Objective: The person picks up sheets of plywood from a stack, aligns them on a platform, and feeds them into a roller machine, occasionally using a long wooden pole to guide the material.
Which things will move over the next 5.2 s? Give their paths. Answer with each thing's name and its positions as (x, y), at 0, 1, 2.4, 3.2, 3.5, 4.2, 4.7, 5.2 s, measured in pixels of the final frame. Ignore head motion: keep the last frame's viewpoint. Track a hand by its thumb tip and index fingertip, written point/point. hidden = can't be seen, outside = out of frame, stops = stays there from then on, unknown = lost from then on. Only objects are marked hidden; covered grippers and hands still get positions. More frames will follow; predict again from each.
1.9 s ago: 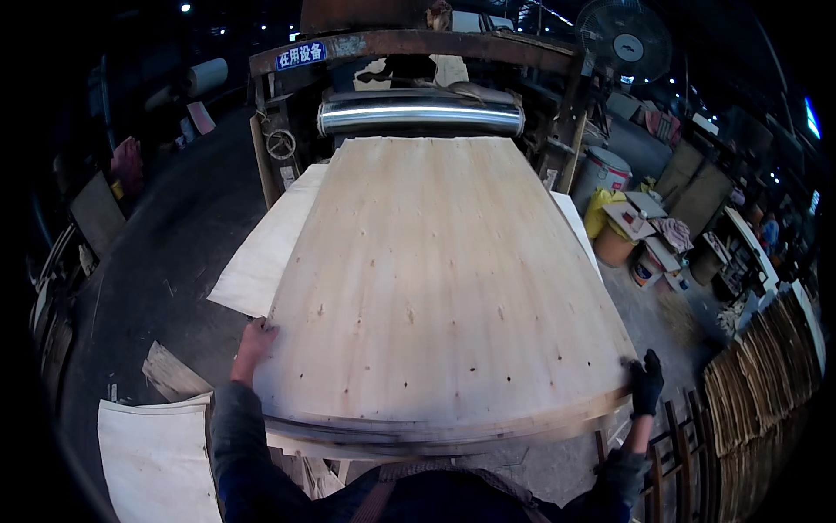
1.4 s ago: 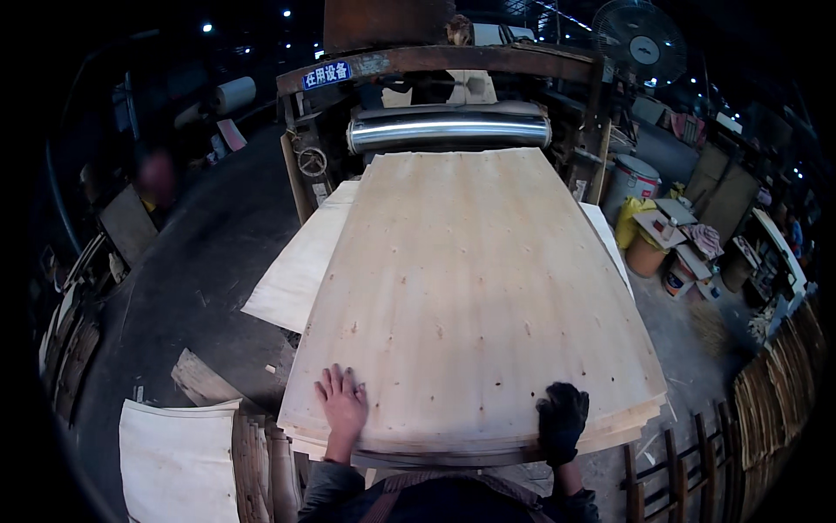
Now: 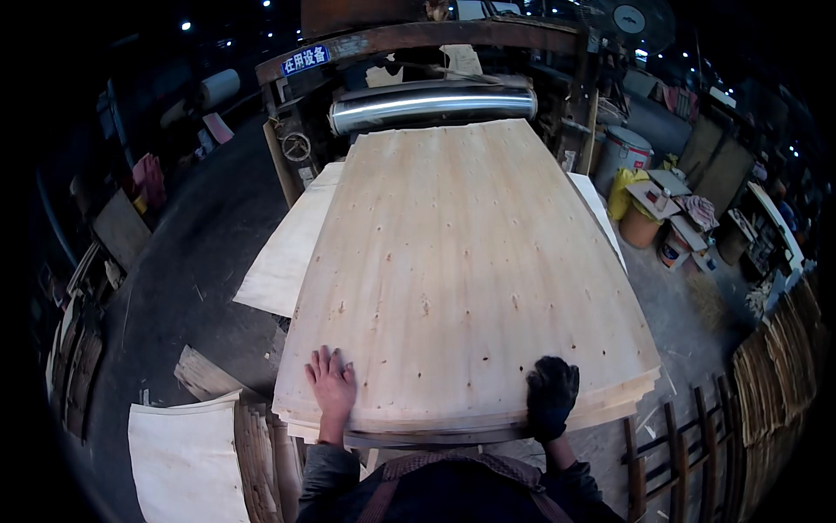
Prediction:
thin plywood sheet: (455, 255) (455, 255) (447, 246) (379, 277) (386, 285) (426, 191) (404, 158) (404, 158)
thin plywood sheet: hidden hidden hidden (392, 415) (392, 415) (392, 415) (435, 270) (381, 278)
right hand: (536, 376)/(542, 367) (537, 376)/(543, 368) (536, 375)/(543, 367) (489, 418)/(463, 422) (512, 390)/(497, 394) (483, 238)/(480, 240) (435, 268)/(431, 266) (498, 415)/(485, 430)

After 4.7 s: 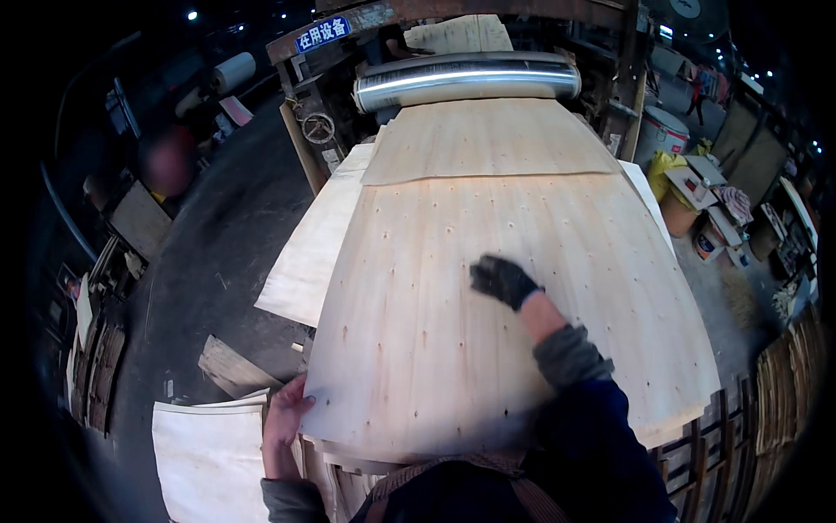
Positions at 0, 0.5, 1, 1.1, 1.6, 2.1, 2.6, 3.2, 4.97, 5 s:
thin plywood sheet: (496, 268) (449, 294) (485, 200) (492, 178) (455, 133) (455, 133) hidden hidden hidden hidden
thin plywood sheet: hidden (439, 444) (439, 444) (439, 444) (492, 275) (452, 293) (479, 198) (470, 134) hidden hidden
thin plywood sheet: hidden hidden hidden hidden hidden (429, 445) (429, 445) (489, 277) (467, 131) (467, 131)
left hand: (312, 403)/(312, 375) (266, 369)/(262, 325) (328, 380)/(317, 363) (342, 394)/(323, 373) (328, 397)/(324, 377) (275, 365)/(267, 324) (349, 395)/(325, 375) (334, 395)/(324, 379) (320, 388)/(320, 354) (319, 386)/(319, 351)
right hand: (488, 260)/(482, 257) (559, 435)/(544, 450) (577, 252)/(568, 253) (557, 226)/(551, 225) (487, 297)/(478, 293) (560, 431)/(548, 445) (551, 258)/(550, 265) (481, 318)/(472, 312) (511, 406)/(497, 396) (516, 420)/(500, 410)

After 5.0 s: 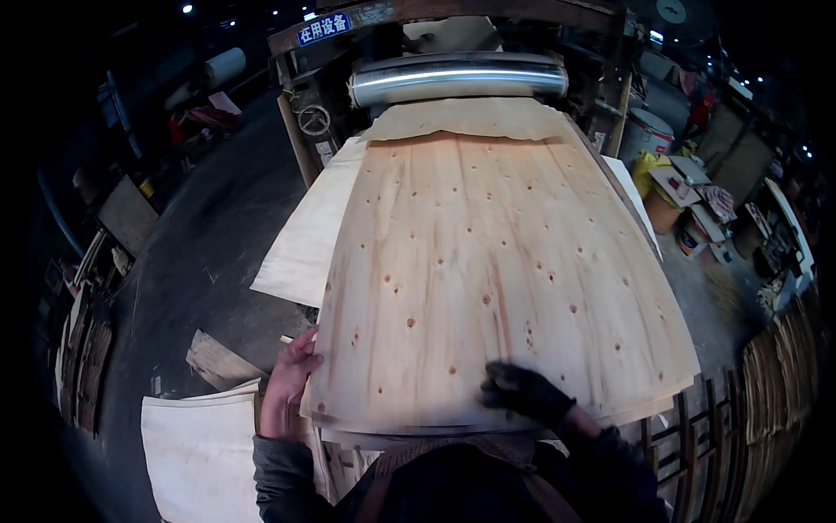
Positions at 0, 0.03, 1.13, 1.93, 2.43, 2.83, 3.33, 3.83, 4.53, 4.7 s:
thin plywood sheet: (486, 255) (490, 256) (486, 135) (452, 112) hidden hidden hidden hidden hidden hidden
thin plywood sheet: hidden hidden (491, 269) (474, 263) (474, 255) (478, 173) (480, 118) (480, 118) hidden hidden
thin plywood sheet: hidden hidden hidden hidden hidden (485, 328) (497, 249) (481, 254) (477, 167) (475, 142)
left hand: (321, 360)/(322, 326) (321, 358)/(321, 323) (347, 368)/(320, 346) (307, 340)/(303, 300) (338, 357)/(333, 342) (335, 363)/(318, 348) (330, 374)/(325, 355) (295, 334)/(289, 291) (348, 370)/(329, 348) (346, 370)/(329, 347)
right hand: (508, 374)/(494, 367) (514, 388)/(497, 381) (527, 184)/(521, 184) (554, 421)/(542, 425) (547, 416)/(543, 417) (530, 257)/(524, 258) (485, 265)/(478, 261) (550, 415)/(536, 426) (517, 219)/(511, 221) (511, 189)/(503, 189)

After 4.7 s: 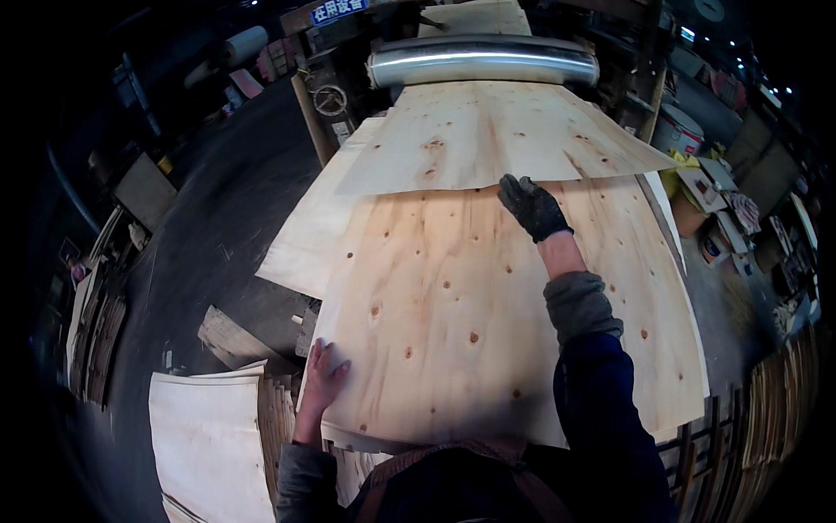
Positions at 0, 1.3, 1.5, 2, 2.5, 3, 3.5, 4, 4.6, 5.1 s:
thin plywood sheet: (496, 275) (501, 201) (501, 160) (477, 108) (477, 108) hidden hidden hidden hidden hidden
thin plywood sheet: hidden (489, 374) (489, 374) (492, 260) (471, 275) (498, 192) (499, 123) (499, 123) hidden hidden
thin plywood sheet: hidden hidden hidden hidden hidden (487, 361) (501, 273) (481, 288) (502, 200) (505, 122)
thin plywood sheet: hidden hidden hidden hidden hidden hidden hidden hidden (488, 371) (503, 273)
left hand: (343, 367)/(328, 343) (326, 318)/(321, 296) (338, 356)/(319, 330) (320, 360)/(318, 329) (279, 319)/(273, 264) (326, 351)/(308, 332) (317, 366)/(315, 346) (278, 332)/(273, 288) (298, 314)/(297, 306) (325, 363)/(318, 345)
right hand: (526, 185)/(517, 184) (563, 293)/(550, 299) (537, 219)/(527, 225) (492, 300)/(480, 293) (534, 442)/(520, 443) (547, 279)/(536, 284) (523, 228)/(516, 223) (532, 433)/(513, 434) (575, 288)/(566, 286) (518, 233)/(516, 232)

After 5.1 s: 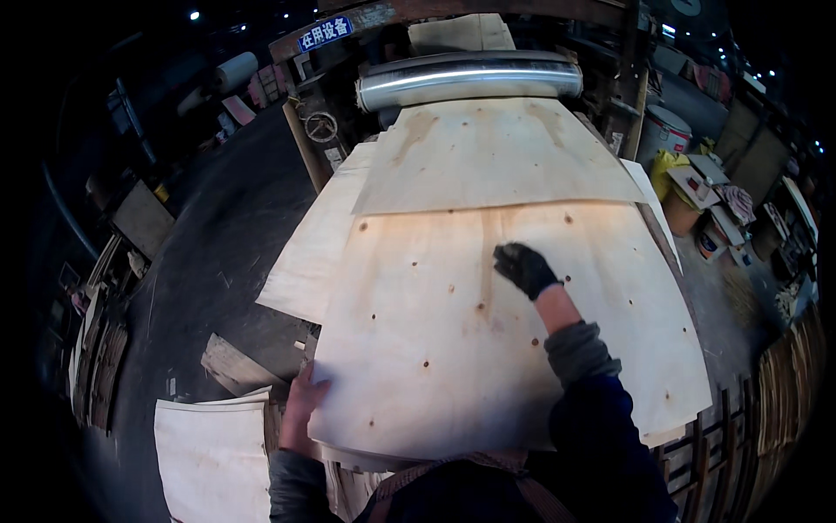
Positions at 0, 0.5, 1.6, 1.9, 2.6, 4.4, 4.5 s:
thin plywood sheet: (496, 288) (481, 287) (491, 156) (485, 132) hidden hidden hidden
thin plywood sheet: hidden hidden (492, 296) (494, 277) (468, 275) (539, 117) (539, 117)
long wooden pole: (656, 233) (656, 233) (656, 233) (656, 233) (656, 233) (677, 254) (691, 254)
left hand: (328, 386)/(320, 369) (290, 355)/(287, 315) (358, 395)/(341, 372) (337, 384)/(324, 371) (263, 334)/(258, 308) (527, 377)/(521, 352) (573, 370)/(568, 346)
right hand: (510, 247)/(508, 246) (524, 439)/(508, 437) (523, 224)/(516, 221) (503, 371)/(493, 363) (535, 447)/(524, 455) (692, 366)/(691, 355) (700, 362)/(693, 361)

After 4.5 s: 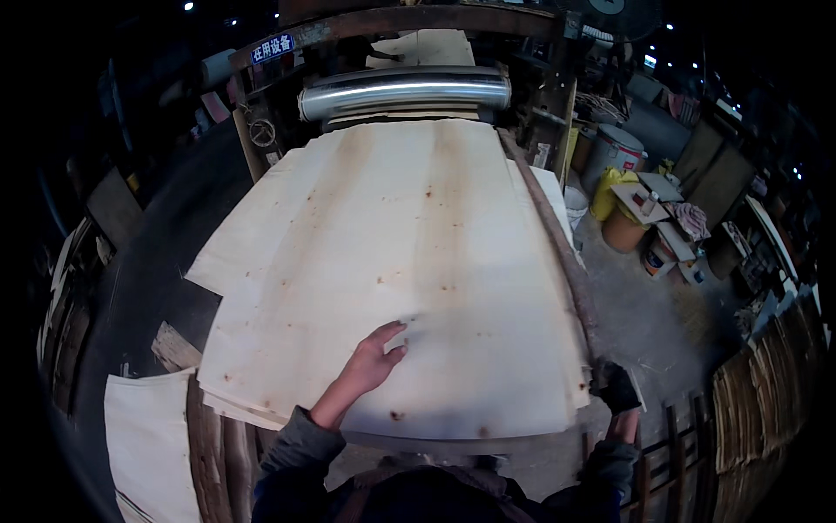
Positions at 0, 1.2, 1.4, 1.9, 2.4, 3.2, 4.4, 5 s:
long wooden pole: (562, 242) (511, 118) (486, 98) (455, 78) (448, 86) (476, 23) (474, 1) outside
left hand: (404, 349)/(404, 326) (502, 238)/(482, 214) (399, 315)/(376, 299) (367, 354)/(346, 340) unknown
right hand: (602, 372)/(594, 369) (561, 274)/(549, 264) (541, 222)/(532, 223) (501, 201)/(497, 198) (450, 209)/(455, 204) (501, 63)/(504, 74) (474, 31)/(479, 40) (474, 34)/(481, 44)

